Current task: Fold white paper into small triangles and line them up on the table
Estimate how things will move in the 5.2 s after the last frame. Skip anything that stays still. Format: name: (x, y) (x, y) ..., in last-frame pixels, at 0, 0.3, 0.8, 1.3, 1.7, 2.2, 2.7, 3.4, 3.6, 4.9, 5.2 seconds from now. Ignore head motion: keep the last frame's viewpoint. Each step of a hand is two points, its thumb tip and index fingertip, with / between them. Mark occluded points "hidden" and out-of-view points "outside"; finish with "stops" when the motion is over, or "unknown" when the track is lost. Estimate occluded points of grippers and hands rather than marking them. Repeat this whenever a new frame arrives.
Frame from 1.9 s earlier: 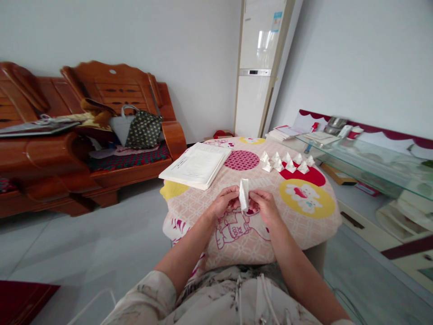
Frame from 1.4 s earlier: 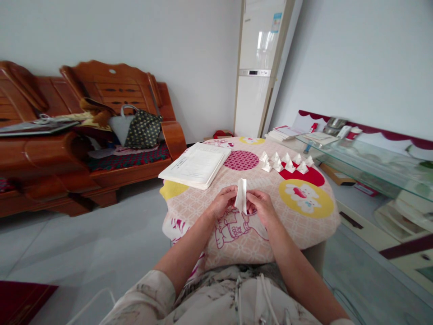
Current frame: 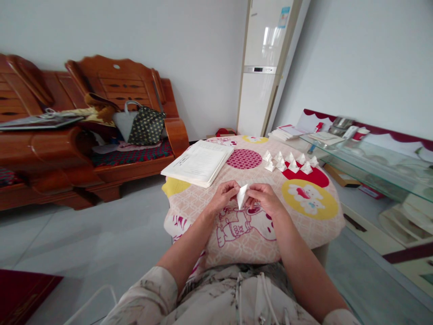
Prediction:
small folded white paper: (242, 196) (244, 199) (245, 198) (245, 203) (244, 204) (242, 205) (241, 203) (241, 206) (242, 199) (242, 188) (248, 189)
left hand: (242, 188)/(238, 195) (244, 193)/(241, 195) (243, 195)/(240, 194) (244, 195)/(240, 199) (243, 192)/(243, 193) (244, 192)/(242, 194) (242, 190)/(239, 196) (244, 191)/(239, 199) (239, 185)/(239, 190) (240, 194)/(242, 187) (239, 195)/(247, 188)
right hand: (247, 193)/(246, 195) (248, 194)/(249, 200) (246, 192)/(247, 198) (246, 194)/(248, 200) (243, 194)/(245, 197) (241, 197)/(244, 197) (241, 200)/(244, 202) (243, 196)/(251, 205) (246, 192)/(249, 201) (250, 190)/(249, 190) (254, 186)/(253, 192)

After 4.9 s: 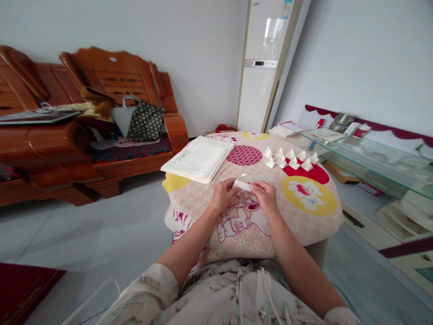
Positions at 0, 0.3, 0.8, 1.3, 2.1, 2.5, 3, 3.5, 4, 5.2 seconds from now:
small folded white paper: (242, 184) (248, 186) (251, 185) (243, 197) (244, 196) (244, 197) (243, 197) (243, 196) (242, 185) (241, 194)
left hand: (240, 190)/(242, 184) (239, 191)/(247, 184) (238, 187)/(244, 181) (242, 190)/(242, 195) (242, 192)/(241, 193) (243, 193)/(242, 194) (241, 188)/(246, 188) (241, 188)/(242, 192) (231, 176)/(231, 173) (246, 190)/(245, 191)
right hand: (250, 186)/(249, 187) (254, 182)/(253, 188) (257, 183)/(258, 186) (249, 191)/(246, 195) (247, 190)/(248, 195) (248, 191)/(250, 197) (248, 192)/(254, 198) (248, 189)/(248, 196) stops

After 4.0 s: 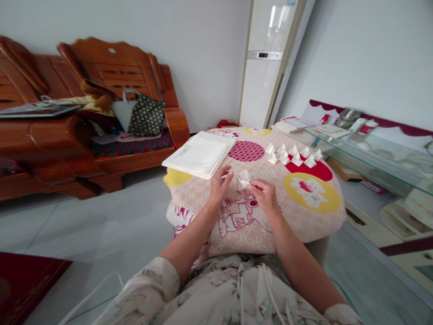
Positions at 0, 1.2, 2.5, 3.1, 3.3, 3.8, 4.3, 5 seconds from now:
small folded white paper: (244, 181) (243, 190) (240, 185) (241, 185) (243, 189) (246, 189) (255, 188) (253, 190)
left hand: (233, 172)/(233, 169) (248, 186)/(247, 187) (240, 176)/(238, 183) (241, 176)/(239, 183) (245, 180)/(243, 185) (250, 189)/(249, 175) (251, 192)/(245, 186) (248, 192)/(243, 192)
right hand: (248, 186)/(247, 190) (248, 185)/(248, 191) (247, 184)/(247, 190) (247, 185)/(246, 191) (246, 185)/(247, 191) (249, 185)/(249, 190) (258, 182)/(257, 183) (254, 184)/(253, 187)

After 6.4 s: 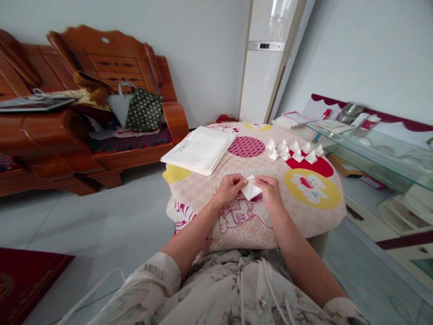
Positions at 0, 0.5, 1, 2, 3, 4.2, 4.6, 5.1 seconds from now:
small folded white paper: (250, 189) (253, 187) (253, 186) (253, 186) (245, 183) (246, 191) (240, 186) (246, 183)
left hand: (249, 181)/(244, 188) (251, 185)/(244, 192) (253, 186)/(248, 193) (257, 196)/(250, 199) (245, 176)/(239, 183) (249, 182)/(241, 188) (240, 174)/(234, 181) (245, 179)/(242, 176)

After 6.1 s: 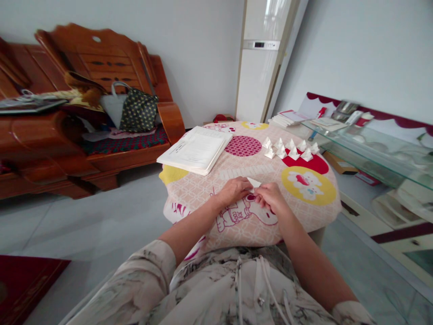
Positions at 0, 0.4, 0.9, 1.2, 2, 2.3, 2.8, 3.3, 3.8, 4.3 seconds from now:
small folded white paper: (254, 184) (253, 186) (252, 187) (250, 187) (250, 188) (249, 189) (249, 190) (250, 174) (253, 173) (254, 178)
left hand: (250, 192)/(252, 193) (250, 190)/(253, 191) (248, 185)/(248, 189) (246, 182)/(245, 184) (244, 181)/(245, 183) (243, 181)/(244, 183) (245, 181)/(247, 181) (243, 168)/(244, 169) (249, 166)/(246, 169) (251, 170)/(247, 172)
right hand: (255, 190)/(257, 195) (261, 190)/(252, 188) (257, 186)/(255, 189) (256, 183)/(259, 187) (254, 183)/(258, 186) (254, 183)/(255, 186) (253, 184)/(255, 186) (257, 168)/(258, 175) (256, 169)/(256, 175) (255, 171)/(257, 178)

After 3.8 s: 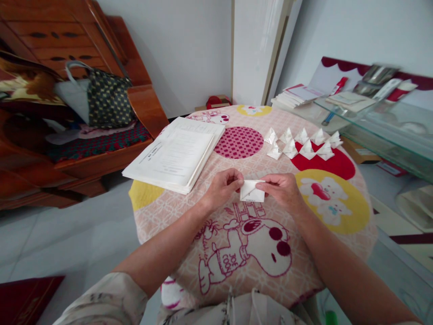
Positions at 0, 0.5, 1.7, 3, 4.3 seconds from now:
left hand: (247, 182)/(242, 184) (249, 187)/(244, 189) (254, 186)/(250, 190) (255, 182)/(250, 185) (241, 187)/(253, 188)
right hand: (256, 185)/(257, 191) (256, 189)/(259, 196) (262, 177)/(263, 184) (252, 176)/(255, 184) (258, 183)/(255, 184)

